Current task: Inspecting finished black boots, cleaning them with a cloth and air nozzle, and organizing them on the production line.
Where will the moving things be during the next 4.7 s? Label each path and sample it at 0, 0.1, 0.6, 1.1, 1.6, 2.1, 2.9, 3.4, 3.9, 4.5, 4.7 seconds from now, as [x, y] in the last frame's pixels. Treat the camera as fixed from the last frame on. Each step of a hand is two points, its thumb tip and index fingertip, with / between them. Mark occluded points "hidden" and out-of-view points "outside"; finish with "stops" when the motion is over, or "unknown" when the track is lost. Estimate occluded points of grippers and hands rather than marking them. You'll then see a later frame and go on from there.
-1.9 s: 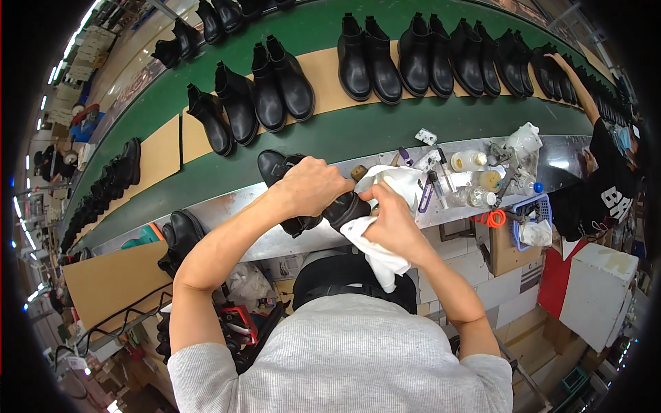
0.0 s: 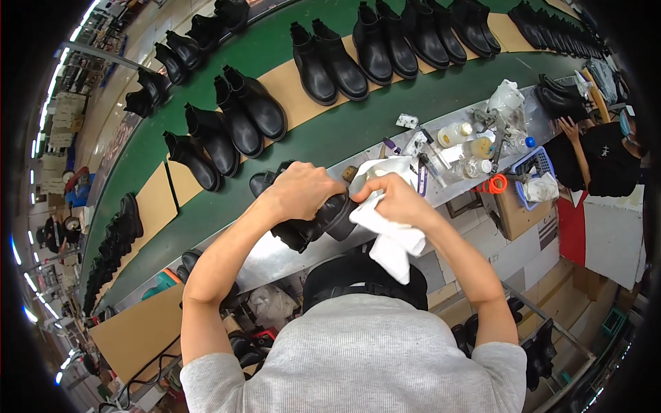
black ankle boot: [328, 214] [329, 215] [327, 214] [329, 219] [327, 210] [303, 193] [366, 88] [368, 74] [366, 86] [347, 135] [346, 142]
white cloth: [390, 235] [393, 237] [382, 242] [376, 240] [373, 238] [373, 186] stops
spray gun with white cup: [502, 119] [502, 119] [502, 119] [502, 119] [502, 119] [502, 119] [502, 119] [505, 114] [501, 112] [457, 133] [458, 132]
left hand: [314, 207]/[334, 195] [315, 203]/[333, 195] [309, 207]/[328, 197] [309, 210]/[326, 201] [308, 203]/[324, 193] [287, 210]/[297, 171] [343, 142]/[360, 83] [357, 115]/[369, 81] [350, 121]/[369, 90] [326, 137]/[330, 123] [325, 151]/[321, 136]
right hand: [366, 212]/[357, 201] [370, 216]/[358, 202] [357, 214]/[349, 205] [362, 215]/[354, 209] [362, 211]/[350, 196] [414, 171]/[417, 142] [504, 145]/[524, 141] [486, 137]/[485, 136] [480, 180]/[472, 169] [453, 204]/[448, 175] [446, 211]/[442, 181]

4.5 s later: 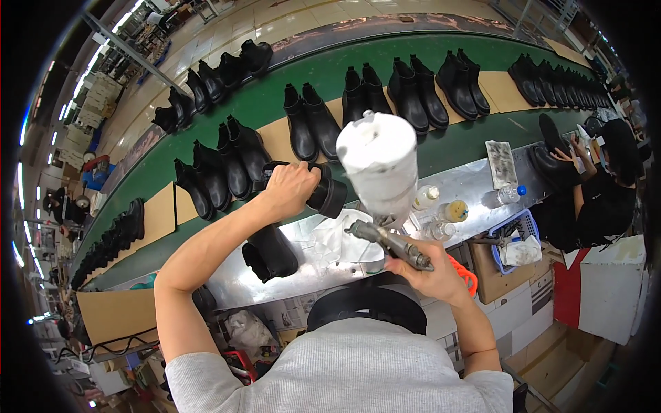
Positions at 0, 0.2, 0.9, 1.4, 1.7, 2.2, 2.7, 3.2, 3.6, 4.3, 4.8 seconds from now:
black ankle boot: [318, 190] [317, 196] [292, 208] [197, 243] [219, 273] [229, 276] [232, 275] [223, 273] [230, 269] [215, 228] [240, 261]
black ankle boot: [268, 251] [268, 251] [268, 251] [268, 251] [268, 251] [268, 247] [274, 246] [235, 257] [260, 249] [221, 213] [263, 248]
spray gun with white cup: [384, 196] [383, 196] [341, 220] [493, 166] [484, 175] [464, 174] stops
left hand: [300, 189]/[305, 178] [298, 201]/[296, 188] [285, 212]/[292, 203] [204, 256]/[201, 233] [234, 304]/[232, 289] [231, 267]/[218, 260] [227, 258]/[226, 255] [215, 253]/[227, 245] [217, 270]/[227, 268] [203, 238]/[219, 237] [229, 265]/[245, 264]
right hand: [389, 260]/[393, 234] [379, 266]/[384, 239] [350, 280]/[361, 252] [480, 189]/[484, 189] [478, 200]/[482, 199] [245, 242]/[270, 211] [257, 234]/[268, 222] [227, 229]/[224, 243] [263, 227]/[257, 247] [243, 209]/[245, 226] [274, 243]/[286, 248]

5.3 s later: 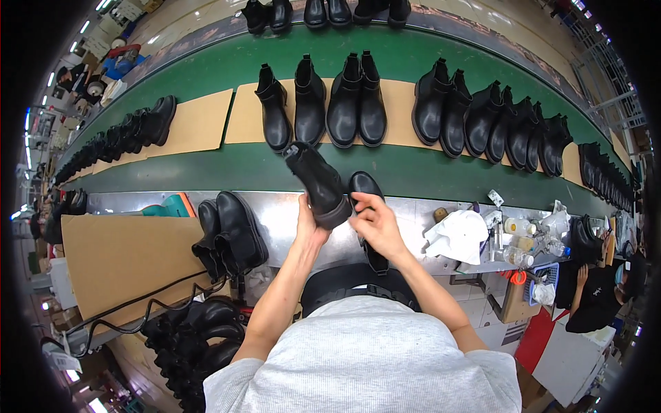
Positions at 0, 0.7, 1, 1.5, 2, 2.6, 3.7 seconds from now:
black ankle boot: [319, 186] [320, 183] [318, 183] [318, 221] [321, 221] [301, 231] [173, 134]
black ankle boot: [369, 212] [369, 212] [369, 212] [371, 221] [396, 217] [399, 216] [206, 129]
left hand: [307, 190]/[329, 186] [301, 192]/[322, 184] [300, 193]/[318, 185] [303, 203]/[289, 203] [310, 189]/[309, 183] [294, 176]/[308, 163] [178, 163]/[175, 163]
right hand: [355, 221]/[357, 196] [351, 215]/[355, 203] [353, 213]/[355, 202] [350, 209]/[384, 180] [382, 192]/[379, 182] [404, 174]/[381, 167] [374, 211]/[371, 224]

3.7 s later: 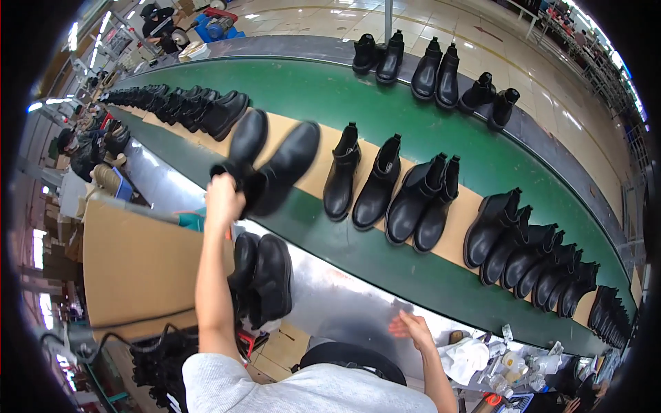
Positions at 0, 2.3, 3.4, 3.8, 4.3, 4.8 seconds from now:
black ankle boot: [242, 153] [239, 125] stops
black ankle boot: [279, 170] [259, 129] stops
black Chelsea boot: [436, 206] [436, 206] [359, 308] [359, 306] [341, 297] [340, 306]
black Chelsea boot: [412, 200] [376, 312] [389, 292] [389, 292] [398, 303] [400, 307]
right hand: [403, 312]/[394, 320] [400, 304]/[393, 309] [378, 341]/[378, 338] [375, 332]/[371, 324] [381, 336]/[381, 333] [386, 334]/[385, 328]

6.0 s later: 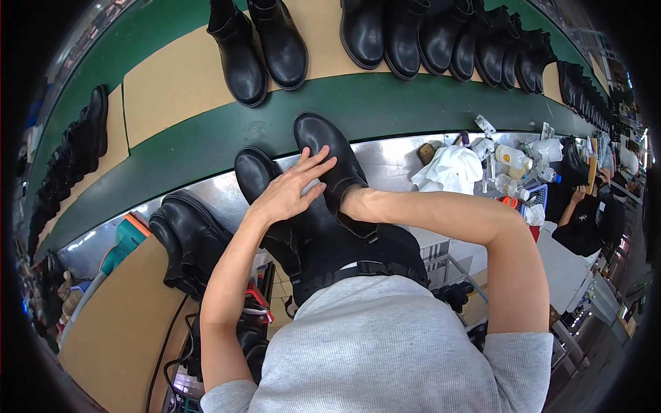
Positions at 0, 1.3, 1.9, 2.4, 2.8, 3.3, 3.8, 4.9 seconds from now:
black Chelsea boot: [266, 206] [307, 186] [304, 240] [279, 167] [286, 203] [304, 194] [284, 126] [280, 199]
black Chelsea boot: [333, 168] [331, 144] [308, 197] [344, 159] [392, 194] [374, 147] [336, 101] [360, 166]
left hand: [321, 188]/[335, 160] [247, 203]/[271, 194] [251, 172]/[292, 157] [246, 178]/[262, 154] [267, 211]/[292, 185] [258, 183]/[260, 159] [256, 143]/[281, 142] [268, 169]/[265, 165]
right hand: [360, 218]/[351, 214] [348, 145]/[337, 159] [376, 150]/[337, 155] [378, 155]/[359, 129] [408, 167]/[360, 140] [391, 120]/[398, 121] [374, 100]/[345, 113] [346, 146]/[353, 139]

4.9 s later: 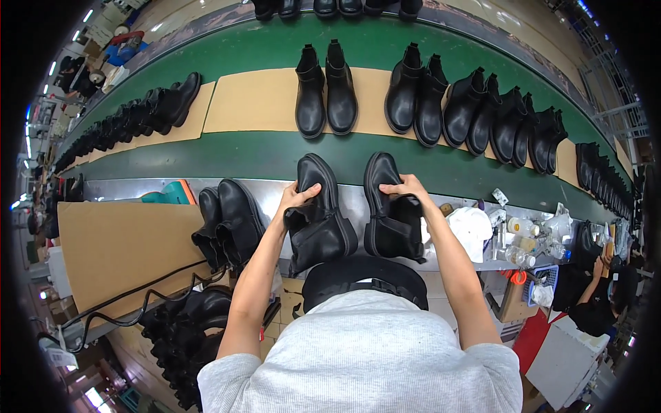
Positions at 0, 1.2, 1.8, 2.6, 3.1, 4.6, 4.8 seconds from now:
white cloth: [468, 231] [468, 231] [468, 231] [492, 284] [502, 279] [464, 286] [467, 277]
black Chelsea boot: [319, 215] [325, 238] [323, 244] [401, 271] [412, 248] [467, 185] [470, 186]
black Chelsea boot: [390, 209] [402, 225] [419, 238] stops
left hand: [320, 185]/[317, 185] [309, 193]/[332, 187] [327, 208]/[340, 178] [410, 137]/[401, 202] [434, 223]/[423, 219] [454, 187]/[430, 150] [456, 189]/[434, 151]
right hand: [383, 187]/[390, 187] [393, 205]/[415, 184] [470, 219]/[476, 205] [498, 291]/[501, 284] [519, 259]/[518, 252] [455, 247]/[470, 228] [459, 242]/[480, 213]

